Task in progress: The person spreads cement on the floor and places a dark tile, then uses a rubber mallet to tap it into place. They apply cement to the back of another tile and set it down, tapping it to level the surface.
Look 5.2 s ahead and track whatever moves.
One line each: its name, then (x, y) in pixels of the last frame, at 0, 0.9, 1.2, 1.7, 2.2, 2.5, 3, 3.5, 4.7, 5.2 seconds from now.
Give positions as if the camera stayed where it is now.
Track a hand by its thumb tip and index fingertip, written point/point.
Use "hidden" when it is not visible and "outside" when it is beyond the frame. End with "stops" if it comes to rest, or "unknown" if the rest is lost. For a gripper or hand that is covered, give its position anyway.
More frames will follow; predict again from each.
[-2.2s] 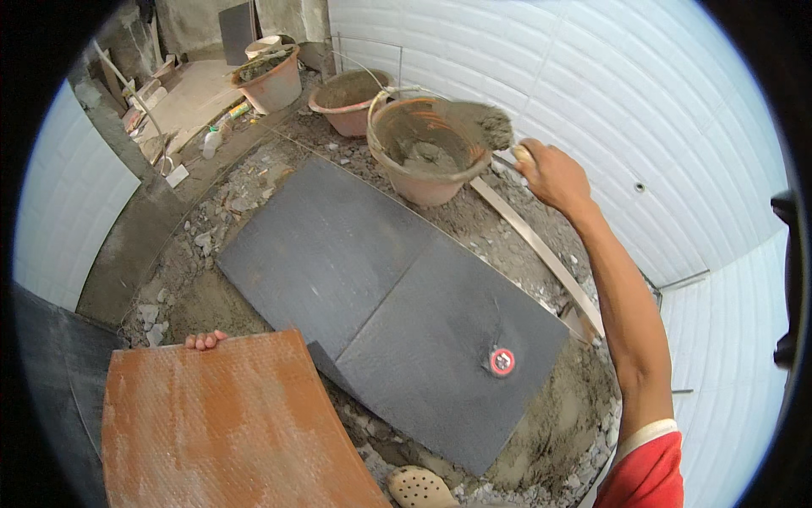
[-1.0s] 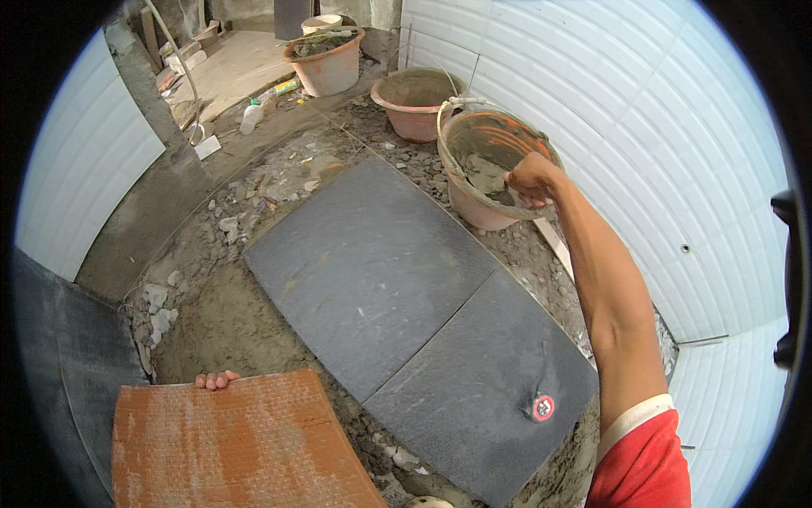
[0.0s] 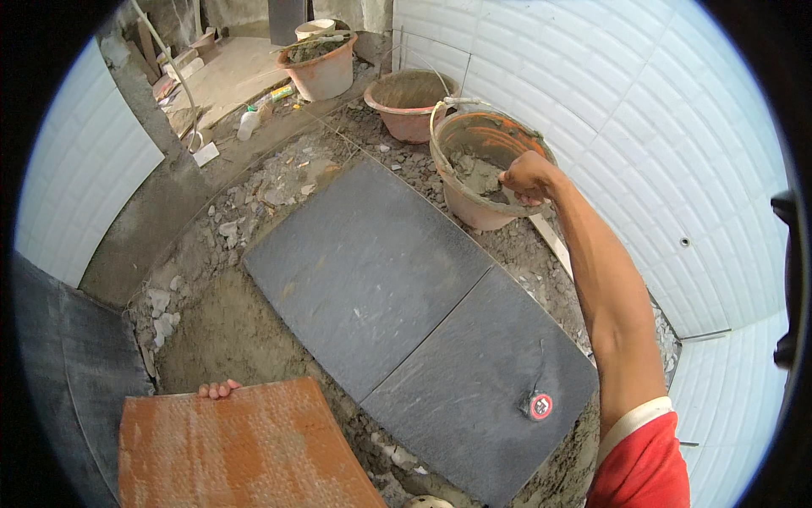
square tile with terracotta back: (239, 450) (253, 477) (243, 481) (242, 496) (251, 491) (259, 487) (258, 490) (257, 490) (246, 481) (242, 484)
metal trowel with wooden handle: (487, 178) (554, 195) outside outside outside outside outside outside outside outside
left hand: (197, 400)/(204, 395) (214, 354)/(217, 335) (208, 330)/(196, 300) (170, 356)/(209, 263) (207, 345)/(211, 286) (208, 340)/(215, 277) (204, 352)/(213, 285) (195, 347)/(209, 285) (217, 334)/(226, 291) (201, 347)/(195, 308)
right hand: (504, 178)/(520, 192) (660, 323)/(665, 259) outside unknown

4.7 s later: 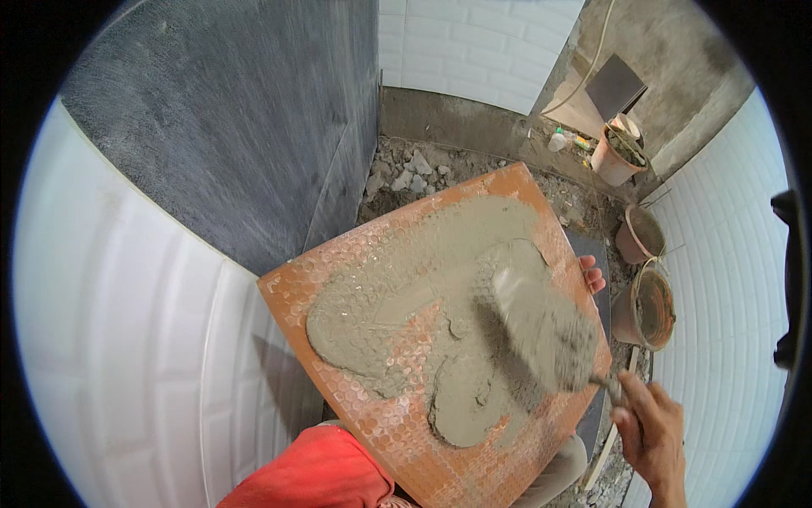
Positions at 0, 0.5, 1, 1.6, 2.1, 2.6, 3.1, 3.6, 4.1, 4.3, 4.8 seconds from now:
metal trowel with wooden handle: (556, 337) (494, 332) (486, 298) (510, 276) (538, 306) (522, 319) (529, 261) (517, 388) (574, 361) (482, 407) (474, 418)
right hand: (604, 418)/(618, 379) (574, 410)/(588, 358) (559, 379)/(563, 325) (574, 352)/(583, 306) (610, 349)/(592, 348) (604, 358)/(580, 375) (599, 309)/(579, 307) (599, 423)/(586, 406) (600, 444)/(621, 403) (562, 468)/(579, 421) (556, 476)/(575, 426)

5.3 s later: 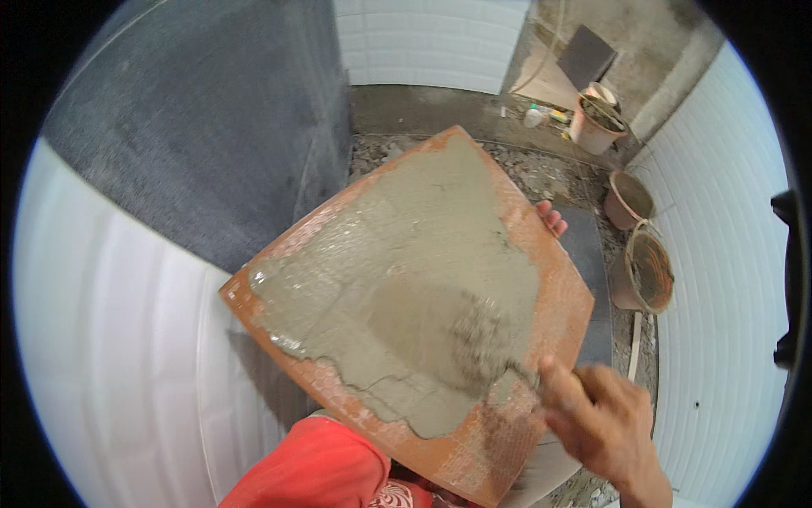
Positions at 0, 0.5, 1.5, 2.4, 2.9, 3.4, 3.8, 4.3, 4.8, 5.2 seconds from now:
square tile with terracotta back: (419, 302) (416, 301) (412, 297) (407, 301) stops
metal trowel with wooden handle: (463, 337) (550, 299) (536, 242) (519, 447) (489, 411) (475, 376) (499, 439) (537, 382) (576, 307) (564, 363)
left hand: (501, 204)/(547, 201) (494, 207)/(543, 204) (496, 199)/(545, 201) (496, 200)/(534, 193) (494, 201)/(529, 190) (493, 199)/(533, 192) (495, 198)/(530, 193) (491, 192)/(517, 186) (491, 197)/(526, 192) (486, 197)/(521, 189)
right hand: (548, 413)/(550, 363) (601, 350)/(596, 338) (587, 279)/(570, 281) (587, 477)/(590, 442) (571, 461)/(585, 418) (556, 451)/(570, 402) (577, 474)/(590, 439) (583, 448)/(600, 408) (609, 361)/(613, 340) (618, 393)/(602, 395)

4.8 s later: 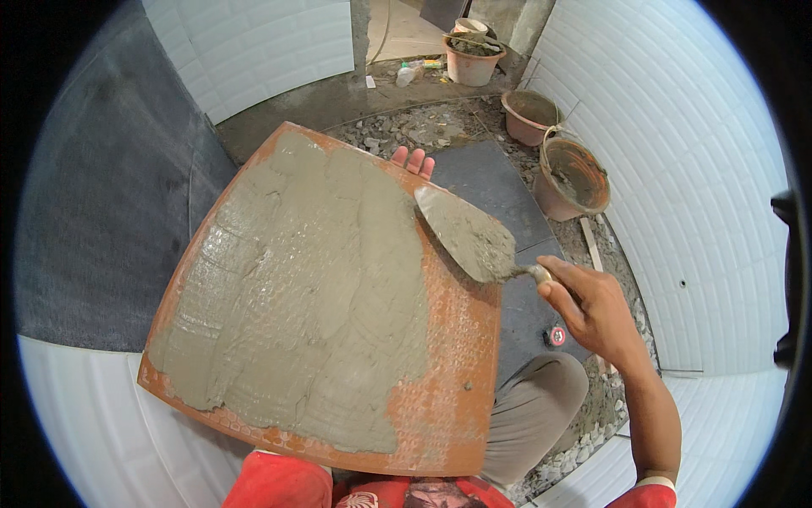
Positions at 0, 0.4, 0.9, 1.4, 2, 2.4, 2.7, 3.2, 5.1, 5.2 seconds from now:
metal trowel with wooden handle: (480, 246) (493, 309) (449, 257) (472, 357) (422, 399) (372, 330) (305, 351) (363, 171) (498, 265) (498, 265)
right hand: (542, 289)/(540, 263) (566, 320)/(554, 325) (529, 277)/(514, 284) (558, 378)/(547, 354) (540, 431)/(522, 392) (505, 379)/(481, 325) (456, 395)/(401, 352) (437, 212)/(436, 179) (560, 290)/(547, 305) (557, 292)/(546, 306)

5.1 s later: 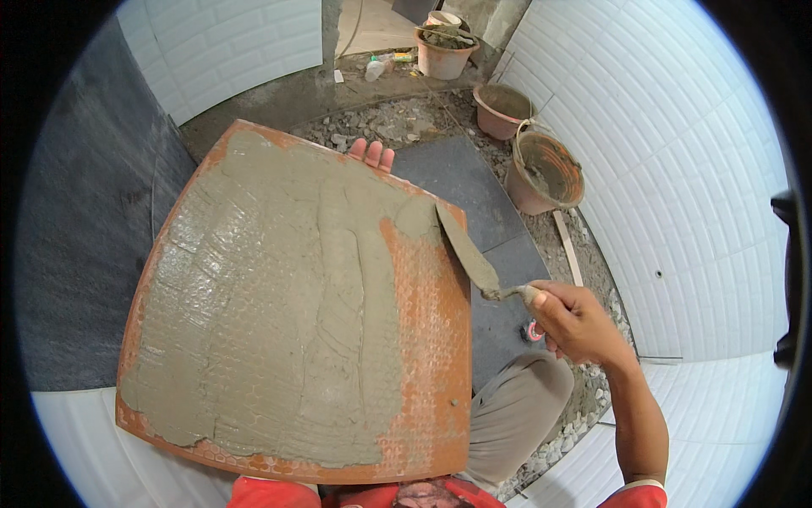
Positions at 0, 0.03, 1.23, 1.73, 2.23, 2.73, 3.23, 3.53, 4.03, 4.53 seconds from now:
square tile with terracotta back: (292, 305) (293, 305) (285, 301) (291, 312) (290, 314) (288, 313) (296, 315) (294, 315) (296, 317) (303, 319)
metal trowel with wooden handle: (477, 267) (477, 267) (461, 340) (521, 378) (432, 338) (466, 224) (499, 414) (527, 400) (496, 369) (529, 377)
left hand: (317, 173)/(357, 144) (317, 173)/(356, 144) (315, 172)/(349, 143) (315, 171)/(337, 145) (312, 173)/(332, 143) (311, 169)/(332, 141) (307, 179)/(322, 151) (303, 176)/(315, 150) (299, 179)/(315, 150) (297, 182)/(306, 151)
right hand: (543, 292)/(528, 306) (539, 294)/(527, 307) (544, 362)/(531, 336) (598, 417)/(597, 375) (535, 377)/(523, 334) (538, 264)/(536, 230) (587, 417)/(576, 384) (603, 405)/(594, 371) (589, 379)/(585, 338) (610, 384)/(601, 348)

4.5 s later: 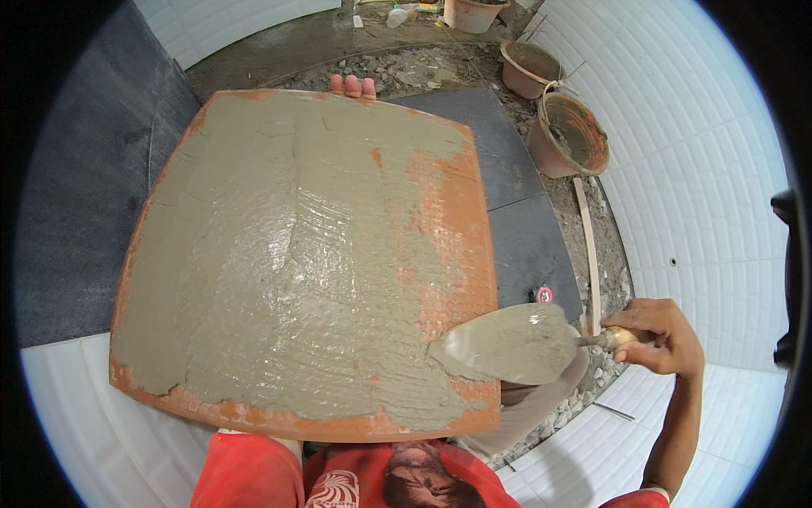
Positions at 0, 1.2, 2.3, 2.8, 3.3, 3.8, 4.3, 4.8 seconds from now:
square tile with terracotta back: (302, 260) (287, 252) (288, 245) (284, 246) (288, 251) (294, 258) stops
metal trowel with wooden handle: (530, 343) (412, 162) (459, 243) (471, 232) (463, 303) (606, 189) (580, 152) (572, 153)
left hand: (304, 120)/(315, 89) (318, 119)/(344, 88) (316, 111)/(342, 85) (311, 108)/(339, 81) (302, 114)/(333, 86) (286, 127)/(313, 98) (270, 131)/(305, 102) (260, 132)/(305, 99)
right hand: (613, 365)/(609, 325) (488, 168)/(510, 224) (524, 304)/(510, 305) (548, 287)/(525, 297) (537, 396)/(538, 351) (662, 263)/(644, 239) (606, 151)/(595, 149) (599, 149)/(587, 151)

